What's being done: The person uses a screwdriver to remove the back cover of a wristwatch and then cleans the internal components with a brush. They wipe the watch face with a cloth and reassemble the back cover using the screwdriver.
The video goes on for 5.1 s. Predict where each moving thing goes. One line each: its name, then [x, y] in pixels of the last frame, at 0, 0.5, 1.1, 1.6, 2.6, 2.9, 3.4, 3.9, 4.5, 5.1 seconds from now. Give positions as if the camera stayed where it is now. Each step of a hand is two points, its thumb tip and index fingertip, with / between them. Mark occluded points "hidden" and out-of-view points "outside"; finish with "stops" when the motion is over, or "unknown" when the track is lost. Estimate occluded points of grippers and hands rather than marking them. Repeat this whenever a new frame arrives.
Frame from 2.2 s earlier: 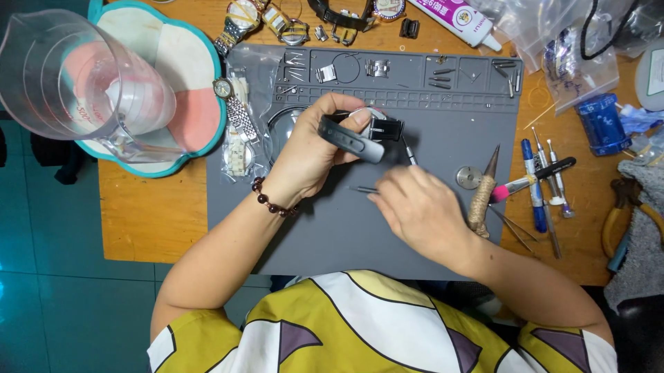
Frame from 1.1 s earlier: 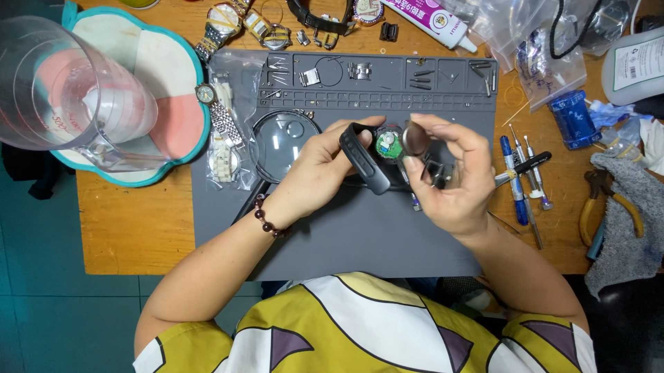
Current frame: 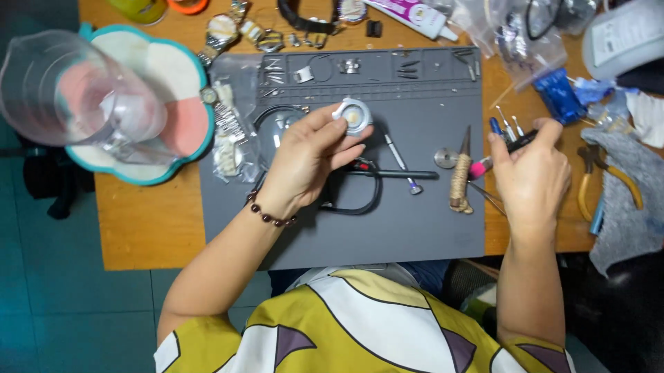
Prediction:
round metal watch back cover: [353, 116] [373, 133] [375, 138] [375, 138] [375, 142] [376, 141] [379, 140] [385, 142] [381, 139] [489, 99]
pink-bristled brush: [506, 151] [415, 110] [411, 140] [406, 145] [429, 147] [432, 144] [406, 152] [479, 110] [455, 143] [528, 87]
left hand: [344, 123]/[354, 106] [367, 143]/[375, 120] [366, 151]/[376, 129] [366, 152]/[380, 127] [368, 150]/[376, 131] [370, 150]/[378, 130] [374, 139]/[378, 123] [365, 134]/[393, 122] [370, 135]/[394, 122] [367, 129]/[375, 110]
right hand: [495, 136]/[535, 127] [417, 122]/[424, 99] [410, 141]/[411, 134] [409, 149]/[405, 139] [427, 151]/[416, 149] [426, 142]/[420, 142] [403, 141]/[398, 131] [472, 119]/[458, 108] [431, 144]/[428, 133] [498, 102]/[498, 110]

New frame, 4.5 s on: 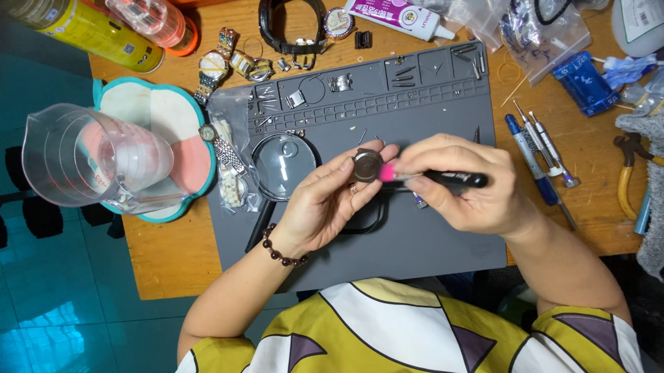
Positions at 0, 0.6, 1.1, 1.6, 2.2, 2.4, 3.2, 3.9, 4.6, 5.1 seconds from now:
black digital wristwatch: [367, 212] [367, 212] [364, 194] [380, 187] [401, 195] [403, 204] [380, 173] [393, 200] [381, 174] [375, 171]
round metal watch back cover: [367, 165] [484, 105] [494, 104] stops
pink-bristled brush: [432, 176] [527, 88] [560, 87] [438, 181] [444, 163] [443, 151] [407, 180] [540, 104] [411, 199] [421, 193]
left hand: [353, 164]/[379, 145] [347, 162]/[355, 139] [365, 189]/[377, 173] [382, 192]/[381, 156] [393, 217]/[406, 170] [402, 234]/[411, 168] [392, 210]/[372, 131] [396, 246]/[384, 153] [385, 209]/[369, 133] [382, 205]/[364, 130]
right hand: [406, 180]/[403, 168] [496, 107]/[498, 116] [530, 72]/[541, 89] [410, 179]/[393, 163] [420, 149]/[412, 157] [413, 144]/[418, 165] [382, 192]/[385, 174] [511, 100]/[543, 91] [413, 206]/[414, 191] [410, 199]/[415, 191]

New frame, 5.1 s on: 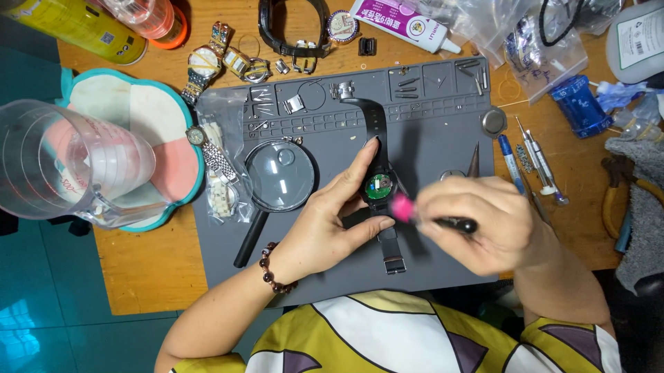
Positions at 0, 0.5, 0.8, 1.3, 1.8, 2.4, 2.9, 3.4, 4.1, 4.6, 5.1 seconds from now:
black digital wristwatch: [379, 188] [402, 296] [390, 284] [374, 182] [377, 184] [372, 170] [387, 172] [365, 175] [370, 170] [368, 170] [373, 175]
pink-bristled brush: [434, 218] [585, 176] [590, 169] [412, 216] [411, 209] [432, 176] [416, 202] [426, 226] [429, 197] [420, 198] [436, 207]
left hand: [387, 224]/[371, 146] [384, 302]/[419, 272] [398, 313]/[420, 261] [385, 211]/[365, 138] [390, 214]/[370, 140] [382, 208]/[349, 130] [386, 217]/[381, 154] [352, 186]/[371, 145] [369, 200]/[368, 152] [367, 192]/[364, 146] [369, 201]/[360, 145]
right hand: [422, 224]/[427, 215] [644, 170]/[624, 166] [651, 234]/[618, 173] [401, 223]/[402, 212] [399, 218]/[400, 202] [404, 186]/[398, 171] [403, 186]/[410, 174] [392, 204]/[397, 177] [394, 185]/[399, 156] [387, 183]/[388, 159] [398, 189]/[398, 164]

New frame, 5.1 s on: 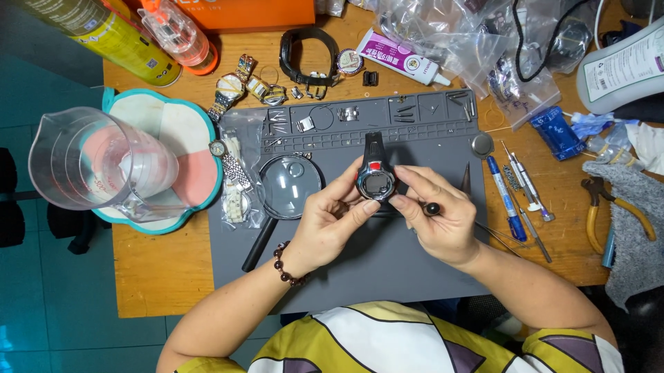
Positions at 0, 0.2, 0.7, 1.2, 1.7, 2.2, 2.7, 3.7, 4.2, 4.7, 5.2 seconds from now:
pink-bristled brush: [431, 208] [450, 191] [425, 209] [419, 212] [417, 217] [421, 213] [431, 215] [431, 215] [429, 208] [433, 211] [433, 216]
left hand: [372, 205]/[365, 157] [369, 200]/[368, 153] [368, 201]/[361, 155] [374, 208]/[359, 155] [367, 203]/[355, 159] [369, 202]/[357, 156] [370, 202]/[360, 153] [365, 204]/[352, 157] stops
right hand: [398, 193]/[398, 171] [411, 177]/[404, 172] [396, 191]/[392, 167] [394, 194]/[390, 167] [389, 198]/[386, 167] [394, 194]/[388, 168] [400, 194]/[390, 169] [401, 191]/[388, 165] [395, 188]/[383, 168] [400, 190]/[388, 167] [402, 192]/[388, 170]

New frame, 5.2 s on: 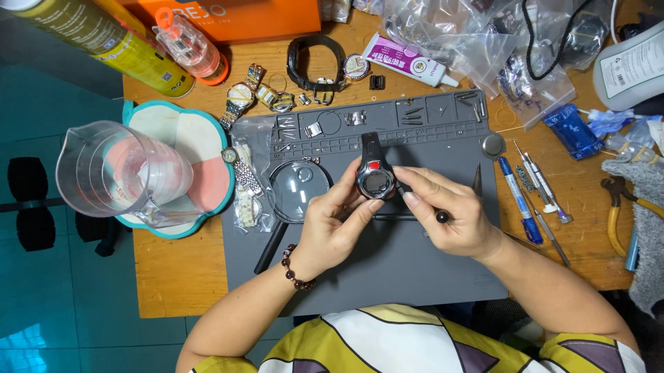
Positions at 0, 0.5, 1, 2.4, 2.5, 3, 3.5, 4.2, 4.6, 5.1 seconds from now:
black digital wristwatch: [376, 180] [374, 181] [363, 175] [389, 197] [392, 188] [391, 195] [390, 194] [388, 187] [390, 191] [385, 183]
pink-bristled brush: [441, 216] [441, 219] [415, 238] [447, 222] [446, 221] [435, 224] [433, 220] [425, 213] [429, 220] [432, 221]
left hand: [376, 204]/[360, 157] [374, 205]/[358, 159] [363, 199]/[345, 153] [370, 200]/[362, 165] [364, 187]/[354, 172] [376, 202]/[386, 167] [373, 197]/[387, 170] [374, 191]/[384, 168] stops
right hand: [410, 192]/[395, 170] [408, 195]/[392, 169] [392, 218]/[387, 176] [402, 214]/[410, 177] [402, 205]/[414, 172] [394, 213]/[413, 179] [389, 206]/[409, 173] [385, 201]/[399, 169] [393, 205]/[407, 170] [391, 200]/[409, 171]

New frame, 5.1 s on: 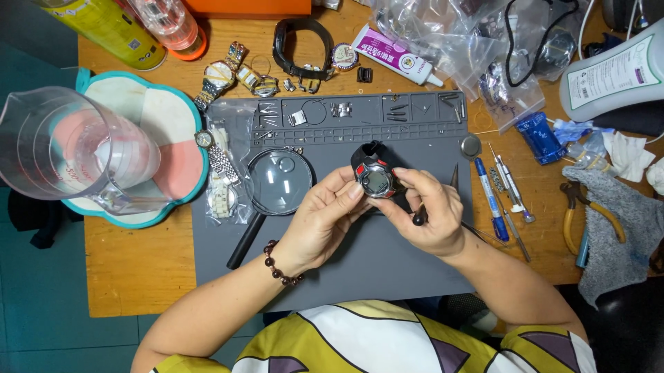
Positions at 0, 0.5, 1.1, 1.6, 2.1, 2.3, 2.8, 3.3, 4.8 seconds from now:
black digital wristwatch: [375, 178] [356, 161] [357, 163] [351, 161] [344, 162] [343, 164] [339, 156] [330, 154] [377, 179]
pink-bristled brush: [419, 218] [454, 184] [535, 177] stops
gray cleaning cloth: [614, 233] [614, 233] [614, 233] [614, 233] [609, 228] [612, 227] outside hidden [395, 209]
left hand: [361, 185]/[375, 165] [339, 168]/[353, 156] [340, 168]/[358, 148] [344, 176]/[353, 145] [336, 178]/[346, 147] [336, 178]/[344, 147] [331, 172]/[341, 143] [321, 168]/[333, 140] [376, 212]/[375, 168]
right hand: [380, 195]/[399, 167] [420, 177]/[430, 148] [482, 182]/[483, 169] [554, 220]/[550, 212] [607, 190]/[624, 181] [643, 179]/[652, 181] outside unknown

